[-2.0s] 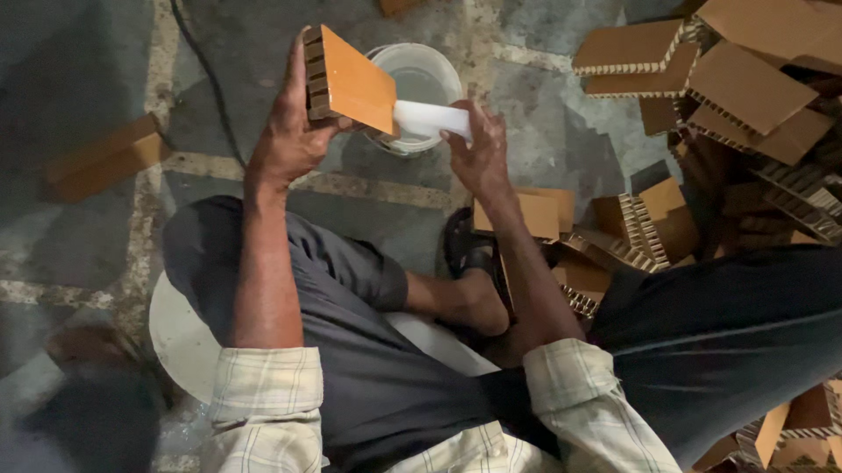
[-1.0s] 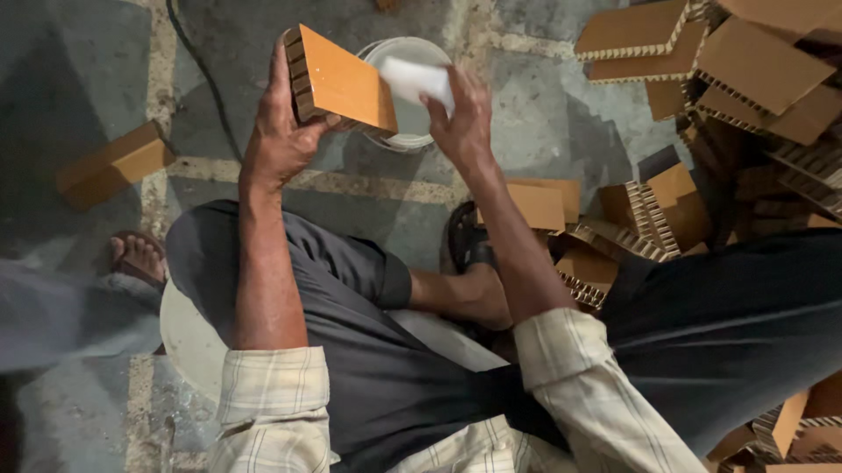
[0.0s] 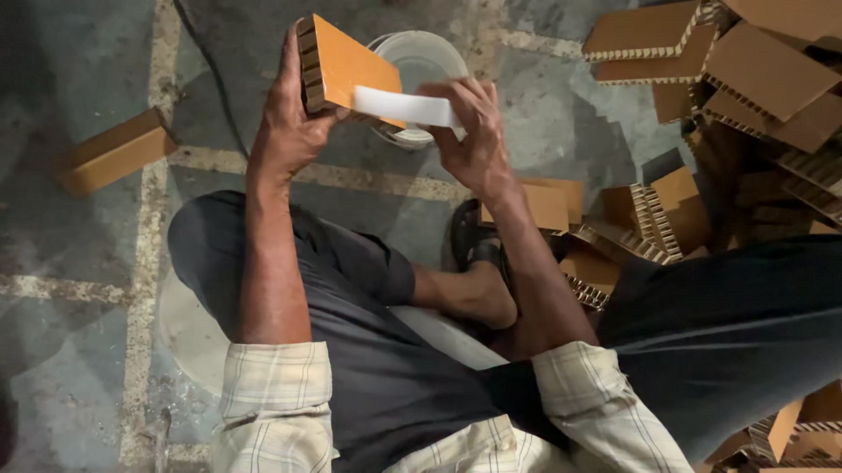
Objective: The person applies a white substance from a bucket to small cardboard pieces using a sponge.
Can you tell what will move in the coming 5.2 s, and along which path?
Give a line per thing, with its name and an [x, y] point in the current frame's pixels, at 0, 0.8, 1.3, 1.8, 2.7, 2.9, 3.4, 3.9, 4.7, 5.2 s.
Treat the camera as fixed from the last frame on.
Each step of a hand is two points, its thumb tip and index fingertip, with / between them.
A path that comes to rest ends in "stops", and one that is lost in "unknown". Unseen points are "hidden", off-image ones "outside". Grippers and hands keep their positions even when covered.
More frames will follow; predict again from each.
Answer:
white foam sponge: [405, 108] [428, 88] [384, 67] [435, 91] [773, 42] [799, 60] outside outside outside [384, 75]
brown honeycomb cardboard piece: [347, 71] [349, 73] [336, 74] [346, 69] [536, 119] [528, 90] [512, 76] stops
brown honeycomb cardboard piece: hidden hidden hidden hidden hidden hidden hidden hidden [425, 93] [272, 80]
left hand: [353, 107]/[301, 23] [353, 111]/[302, 26] [357, 109]/[300, 29] [342, 105]/[293, 29] [532, 128]/[494, 89] [516, 116]/[479, 92] [648, 279]/[677, 250] [612, 238]/[606, 237] [423, 108]/[389, 79] [231, 72]/[203, 53]
right hand: [421, 119]/[425, 92] [430, 101]/[452, 79] [391, 70]/[411, 49] [438, 86]/[461, 67] outside/[805, 17] outside outside outside outside [392, 86]/[391, 45]

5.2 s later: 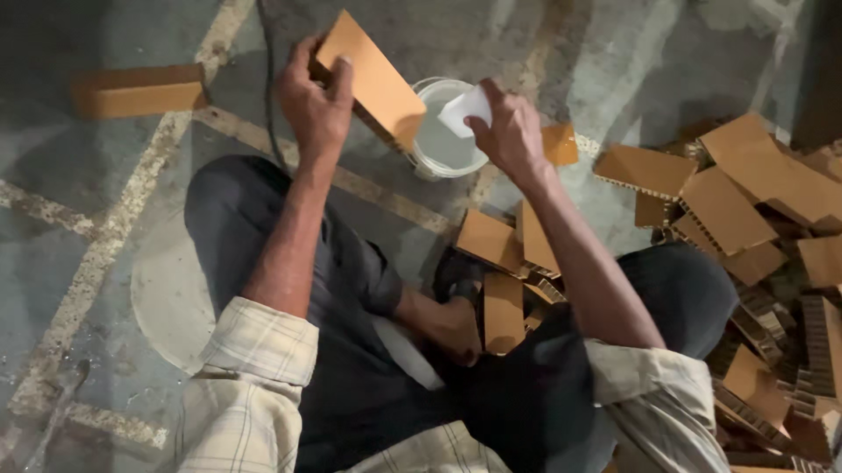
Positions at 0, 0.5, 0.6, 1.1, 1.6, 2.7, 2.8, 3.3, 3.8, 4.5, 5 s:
white foam sponge: [464, 112] [466, 125] [474, 119] [508, 104] [516, 110] [475, 98] [476, 108] [497, 98] [498, 98] [456, 82] [473, 132]
brown honeycomb cardboard piece: [372, 81] [385, 91] [388, 96] [407, 102] [426, 107] [433, 98] [434, 99] [435, 96] [435, 98] [428, 94] [426, 88]
left hand: [341, 62]/[323, 37] [367, 85]/[361, 30] [370, 85]/[372, 39] [392, 102]/[393, 44] [410, 140]/[408, 47] [421, 140]/[421, 40] [421, 139]/[425, 42] [420, 131]/[421, 44] [422, 131]/[425, 47] [432, 125]/[426, 41] [419, 122]/[409, 43]
right hand: [468, 123]/[480, 90] [470, 131]/[480, 99] [477, 123]/[492, 98] [522, 102]/[533, 100] [529, 106]/[536, 107] [484, 106]/[522, 79] [482, 112]/[520, 92] [509, 101]/[535, 84] [498, 104]/[517, 83] [464, 96]/[493, 67] [476, 150]/[494, 125]

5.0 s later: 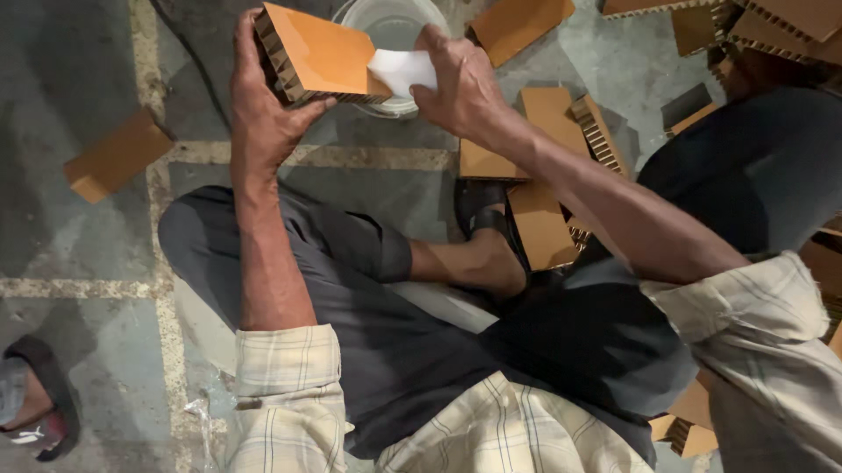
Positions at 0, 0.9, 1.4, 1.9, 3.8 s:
white foam sponge: [403, 71] [410, 72] [415, 59] [420, 45] [394, 63]
right hand: [417, 88]/[421, 51] [423, 79]/[426, 50] [427, 20]/outside [426, 64]/[420, 25] [410, 69]/[403, 46]

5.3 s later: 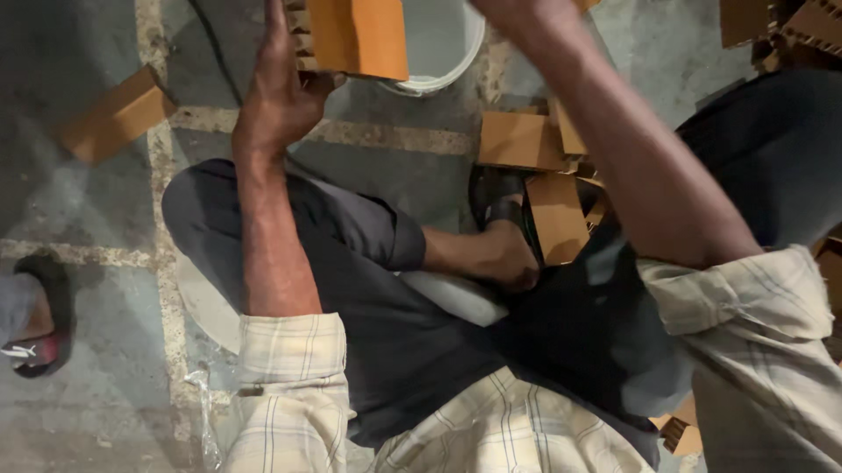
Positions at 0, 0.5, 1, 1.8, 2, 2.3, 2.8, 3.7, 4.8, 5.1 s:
white foam sponge: hidden hidden hidden outside [443, 10] hidden hidden hidden outside outside
brown honeycomb cardboard piece: [350, 37] [349, 35] [336, 36] [326, 34] [323, 33] [281, 16] [556, 12] hidden hidden outside
left hand: [341, 66]/outside [332, 60]/outside [319, 67]/outside [332, 66]/outside [327, 70]/outside [299, 68]/outside [529, 29]/outside [479, 81]/[475, 104] [565, 155]/[583, 120] [694, 72]/[686, 41]

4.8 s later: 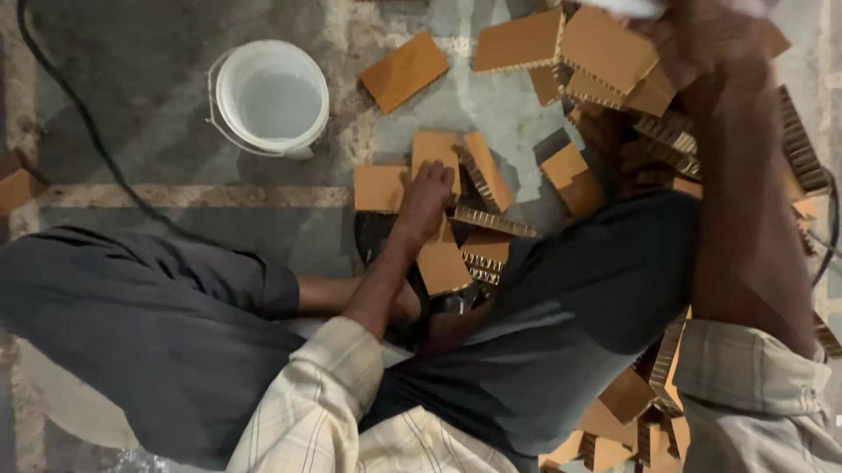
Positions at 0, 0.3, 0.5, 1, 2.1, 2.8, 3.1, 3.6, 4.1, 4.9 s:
white foam sponge: [618, 7] outside [423, 7] [303, 87] [333, 131] [265, 121] [265, 142] [274, 95] [241, 82] [225, 93]
left hand: [438, 200]/[447, 169] [487, 120]/[482, 99] [434, 78]/[437, 55] [311, 133]/[309, 100] [338, 173]/[330, 145] [265, 162]/[249, 155] [255, 155]/[246, 141] [263, 130]/[251, 111] [257, 123]/[249, 99] [248, 123]/[243, 111]
right hand: outside [561, 1]/outside [454, 38]/[465, 8] [748, 48]/[791, 15] [523, 70]/[542, 42] [591, 165]/[615, 154] [537, 184]/[559, 174] [669, 300]/[686, 303] [631, 220]/[649, 230] [469, 174]/[483, 132]

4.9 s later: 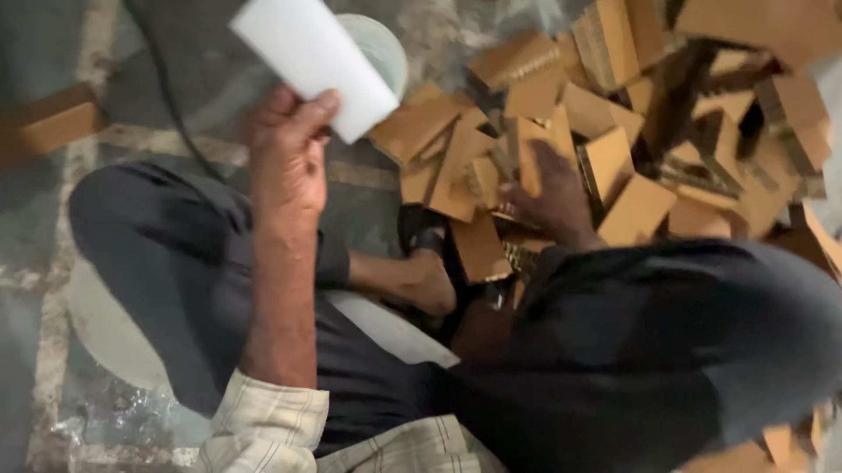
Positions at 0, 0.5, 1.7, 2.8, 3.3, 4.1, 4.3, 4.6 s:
white foam sponge: [313, 63] [283, 58] [387, 62] [503, 20] outside [365, 117] [367, 79] [358, 119]
brown honeycomb cardboard piece: [414, 125] [414, 125] [414, 125] [388, 157] [369, 136] [187, 70] [195, 79] [201, 83]
left hand: [330, 98]/[325, 84] [306, 107]/[295, 90] [376, 135]/[370, 136] [409, 192]/[381, 167] [411, 162]/[334, 103] [248, 113]/[154, 33] [255, 120]/[151, 32] [248, 136]/[156, 34]
right hand: [509, 183]/[531, 145] [506, 228]/[530, 183] [424, 104]/[442, 86] [538, 12]/[527, 4] [506, 12]/outside [376, 118]/[368, 84] [378, 96]/[378, 58] [369, 117]/[361, 83]

